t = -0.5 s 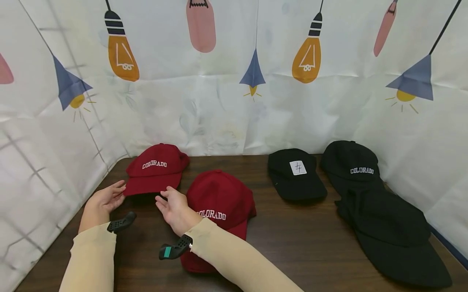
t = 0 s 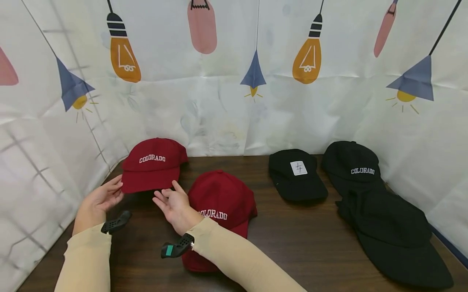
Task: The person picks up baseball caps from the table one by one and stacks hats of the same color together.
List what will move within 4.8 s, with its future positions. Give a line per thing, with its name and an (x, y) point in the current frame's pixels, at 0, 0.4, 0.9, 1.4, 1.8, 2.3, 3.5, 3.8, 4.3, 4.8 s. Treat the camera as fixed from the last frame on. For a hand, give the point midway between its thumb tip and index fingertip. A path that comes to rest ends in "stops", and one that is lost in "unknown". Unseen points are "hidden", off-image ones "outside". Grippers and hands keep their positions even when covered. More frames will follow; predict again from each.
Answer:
red Colorado cap: (152, 165) (150, 158) (151, 149) (158, 140) (164, 134) (177, 131) (209, 143) (214, 148) (221, 154) (225, 159)
right hand: (158, 188) (158, 180) (164, 171) (173, 162) (185, 154) (200, 152) (231, 166) (236, 170) (242, 176) (244, 186)

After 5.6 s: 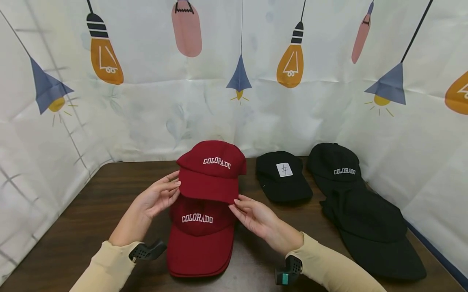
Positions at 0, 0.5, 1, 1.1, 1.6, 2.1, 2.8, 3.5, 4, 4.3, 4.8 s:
red Colorado cap: (211, 170) (211, 174) (211, 179) (210, 179) (208, 185) (206, 194) (205, 204) (203, 207) (201, 213) stops
left hand: (170, 178) (170, 182) (169, 187) (169, 188) (165, 197) (163, 207) (161, 216) (160, 219) (160, 224) (160, 222) (161, 216)
right hand: (230, 199) (230, 205) (230, 211) (230, 212) (225, 218) (222, 228) (225, 229) (225, 224) (223, 232) (223, 228) (224, 222)

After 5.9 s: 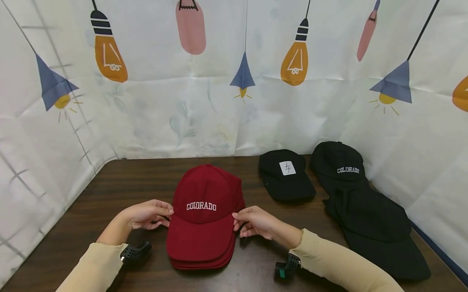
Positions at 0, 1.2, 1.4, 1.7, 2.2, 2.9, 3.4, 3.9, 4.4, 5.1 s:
left hand: (165, 217) (162, 220) (161, 221) (161, 224) (160, 225) (161, 212) (200, 182) (243, 172) (266, 178) (256, 177)
right hand: (226, 223) (225, 226) (225, 227) (225, 228) (225, 225) (243, 212) (271, 191) (294, 166) (300, 167) (300, 172)

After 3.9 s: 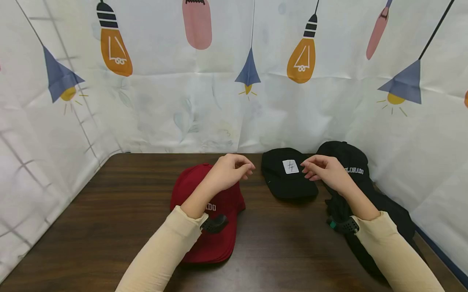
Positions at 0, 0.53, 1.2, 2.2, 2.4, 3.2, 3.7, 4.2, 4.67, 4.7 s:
black cap with white label: (289, 174) (289, 174) (289, 174) (290, 173) (291, 172) (292, 173) (293, 178) (294, 187) (293, 197) (292, 197)
left hand: (246, 170) (269, 176) (258, 175) (257, 172) (257, 174) (259, 176) (258, 180) (258, 189) (256, 199) (256, 199)
right hand: (298, 166) (303, 167) (303, 171) (305, 170) (306, 168) (308, 167) (311, 171) (311, 178) (311, 186) (311, 186)

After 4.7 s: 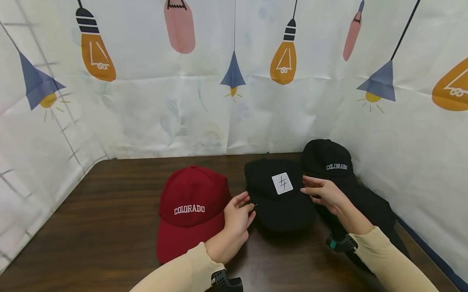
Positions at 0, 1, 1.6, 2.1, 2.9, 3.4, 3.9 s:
black cap with white label: (279, 194) (274, 209) (272, 215) stops
left hand: (244, 199) (237, 215) (236, 221) (235, 223) (233, 223) (236, 210) (257, 199)
right hand: (297, 184) (292, 198) (292, 204) (291, 208) (290, 209) (296, 202) (312, 194)

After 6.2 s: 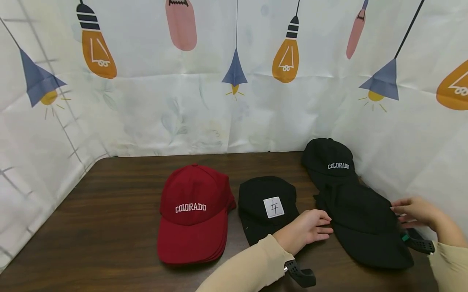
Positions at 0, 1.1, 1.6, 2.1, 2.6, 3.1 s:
plain black cap: (365, 224) (367, 222) (367, 217) (364, 211) (357, 202) (345, 194)
left hand: (324, 220) (327, 216) (326, 212) (323, 206) (314, 196) (304, 189)

